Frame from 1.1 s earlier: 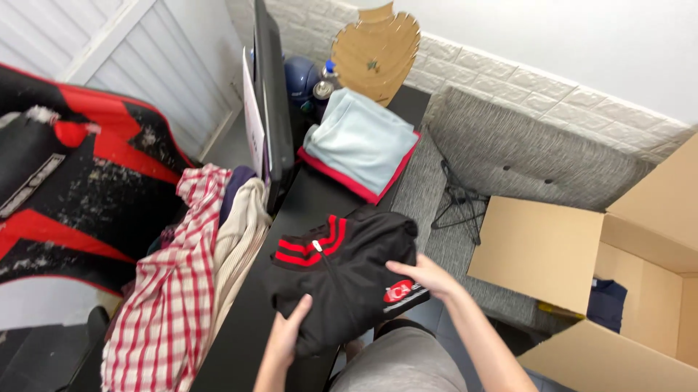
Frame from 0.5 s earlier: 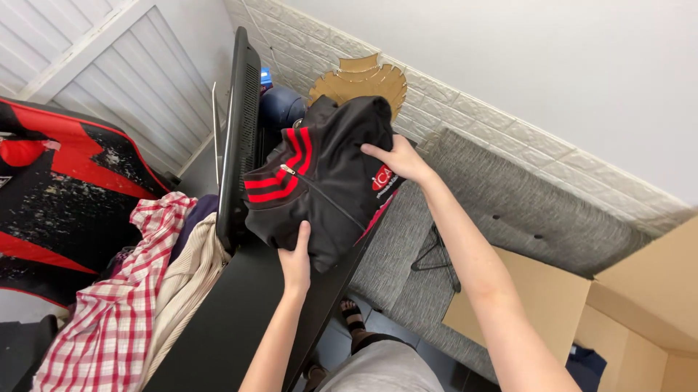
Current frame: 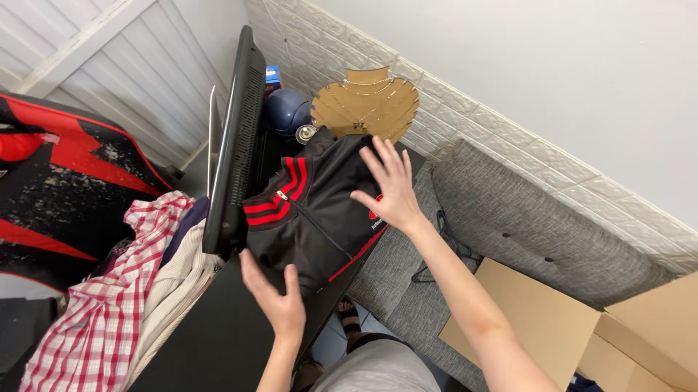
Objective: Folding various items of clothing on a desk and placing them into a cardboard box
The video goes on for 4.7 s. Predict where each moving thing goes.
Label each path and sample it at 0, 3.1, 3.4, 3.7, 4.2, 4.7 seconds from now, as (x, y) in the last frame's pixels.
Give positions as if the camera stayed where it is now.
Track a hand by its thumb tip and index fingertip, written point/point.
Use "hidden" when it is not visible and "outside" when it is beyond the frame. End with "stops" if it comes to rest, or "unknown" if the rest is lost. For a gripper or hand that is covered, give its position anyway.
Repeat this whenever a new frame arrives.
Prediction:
black zip jacket with red-striped collar: (314, 212) outside outside outside outside outside
stack of folded light blue and red clothes: (358, 254) hidden hidden hidden outside outside
right hand: (348, 195)/(361, 149) outside outside outside outside outside

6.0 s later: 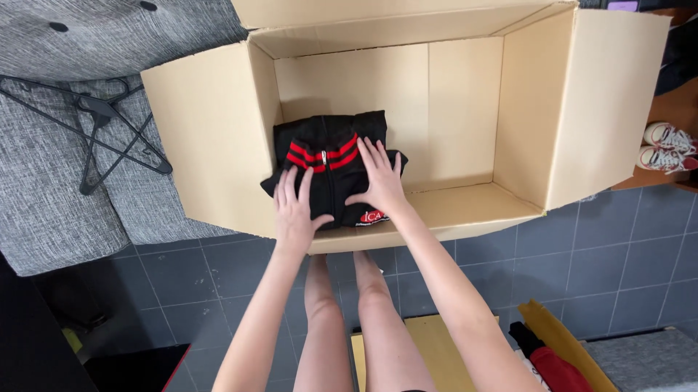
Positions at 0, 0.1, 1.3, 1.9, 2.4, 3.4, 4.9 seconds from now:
black zip jacket with red-striped collar: (333, 174) (333, 174) (344, 172) (350, 155) (439, 151) stops
left hand: (333, 220)/(310, 168) (332, 217)/(307, 166) (355, 154)/(328, 118) (342, 117)/(320, 109) (349, 125)/(348, 117) (382, 193)/(365, 154) (349, 209)/(352, 158)
right hand: (343, 207)/(357, 139) (346, 198)/(369, 136) (358, 200)/(369, 191) (350, 161)/(352, 162) (456, 163)/(448, 165) (426, 177)/(446, 137) (415, 166)/(443, 132)

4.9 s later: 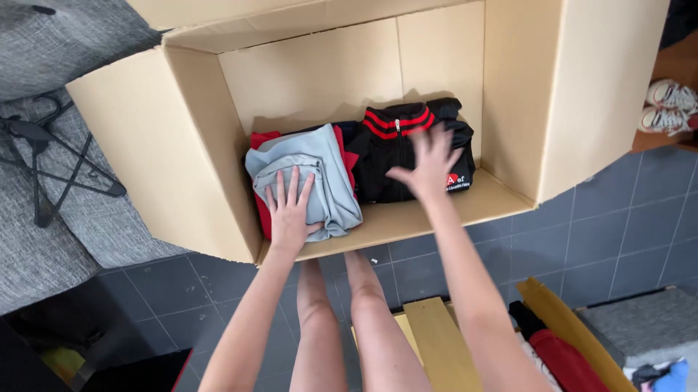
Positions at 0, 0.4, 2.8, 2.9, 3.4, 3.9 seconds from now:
left hand: (319, 227)/(313, 173) (324, 220)/(316, 171) outside outside outside outside
right hand: (388, 171)/(416, 130) (397, 159)/(444, 123) outside outside outside outside

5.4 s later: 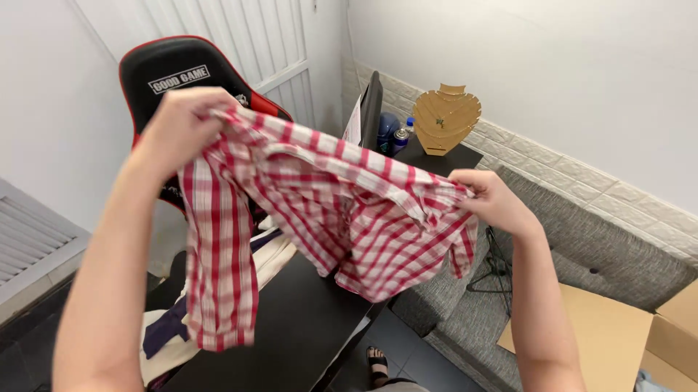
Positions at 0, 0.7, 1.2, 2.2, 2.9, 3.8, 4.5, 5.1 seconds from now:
red and white plaid shirt: (327, 207) (360, 159) (341, 161) (304, 285) (313, 288) (306, 295) (312, 292) (314, 295)
left hand: (222, 124)/(237, 112) (267, 49)/(261, 62) (178, 57)/(166, 69) (273, 379)/(248, 361) (217, 320)/(191, 322) (218, 305)/(181, 312) outside outside
right hand: (446, 201)/(439, 188) (508, 113)/(503, 107) (463, 231)/(460, 225) (361, 242)/(365, 219) (343, 202)/(340, 191) (323, 210)/(319, 189) (423, 257)/(429, 262) (428, 275)/(426, 275)

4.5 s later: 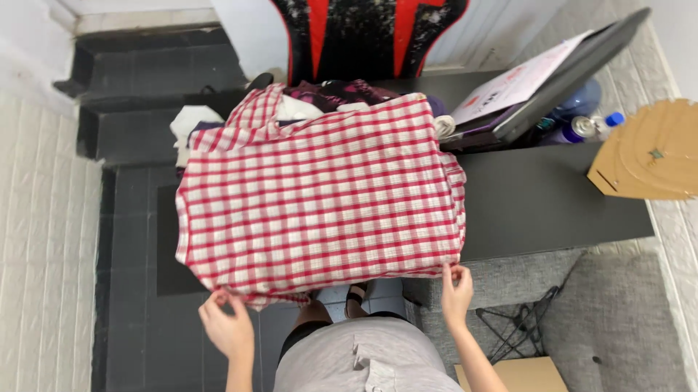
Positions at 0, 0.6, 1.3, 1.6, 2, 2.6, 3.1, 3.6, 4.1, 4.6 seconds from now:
red and white plaid shirt: (322, 201) (322, 208) (316, 215) (316, 215) (309, 196) (317, 185) (323, 181) (322, 186) (321, 182) (321, 178)
left hand: (232, 296)/(227, 295) (222, 311)/(214, 312) (271, 365)/(268, 344) (226, 356)/(232, 336) (180, 262)/(186, 258) (227, 251)/(199, 236) (213, 240)/(200, 243) (294, 247)/(290, 244) (249, 225)/(258, 220) (215, 248)/(205, 252)
right hand: (447, 265)/(449, 273) (436, 282)/(436, 279) (452, 296)/(468, 283) (456, 299)/(450, 298) (466, 246)/(462, 241) (422, 218)/(426, 194) (413, 212)/(409, 203) (338, 223)/(304, 241) (381, 197)/(381, 179) (396, 216)/(397, 193)

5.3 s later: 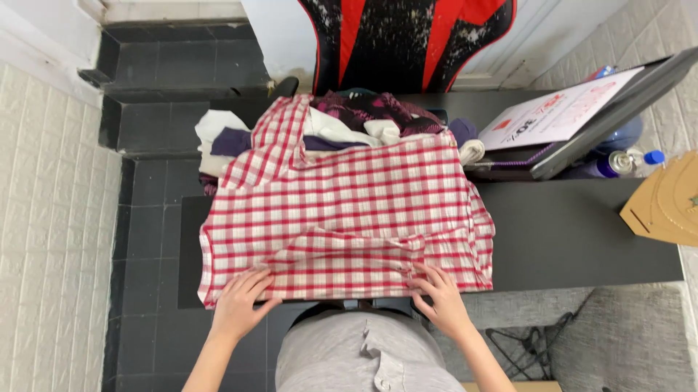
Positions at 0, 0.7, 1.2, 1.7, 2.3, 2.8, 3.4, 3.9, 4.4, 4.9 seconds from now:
red and white plaid shirt: (344, 223) (343, 222) (338, 227) (341, 241) (340, 246) (346, 249) (340, 252) (340, 249) (339, 250) (343, 244)
left hand: (280, 299)/(273, 278) (273, 151)/(254, 156) (217, 183)/(223, 164) (241, 218)/(232, 223) (217, 247)/(219, 235) (237, 250)/(240, 236) (294, 266)/(319, 223) (265, 217)/(270, 223) (266, 216)/(265, 205) (306, 249)/(299, 211)
right hand: (412, 293)/(407, 285) (433, 158)/(429, 139) (456, 191)/(453, 181) (445, 245)/(449, 231) (470, 248)/(457, 244) (298, 225)/(300, 224) (363, 231)/(372, 206) (429, 238)/(447, 217) (428, 224)/(432, 209) (415, 231)/(416, 225)

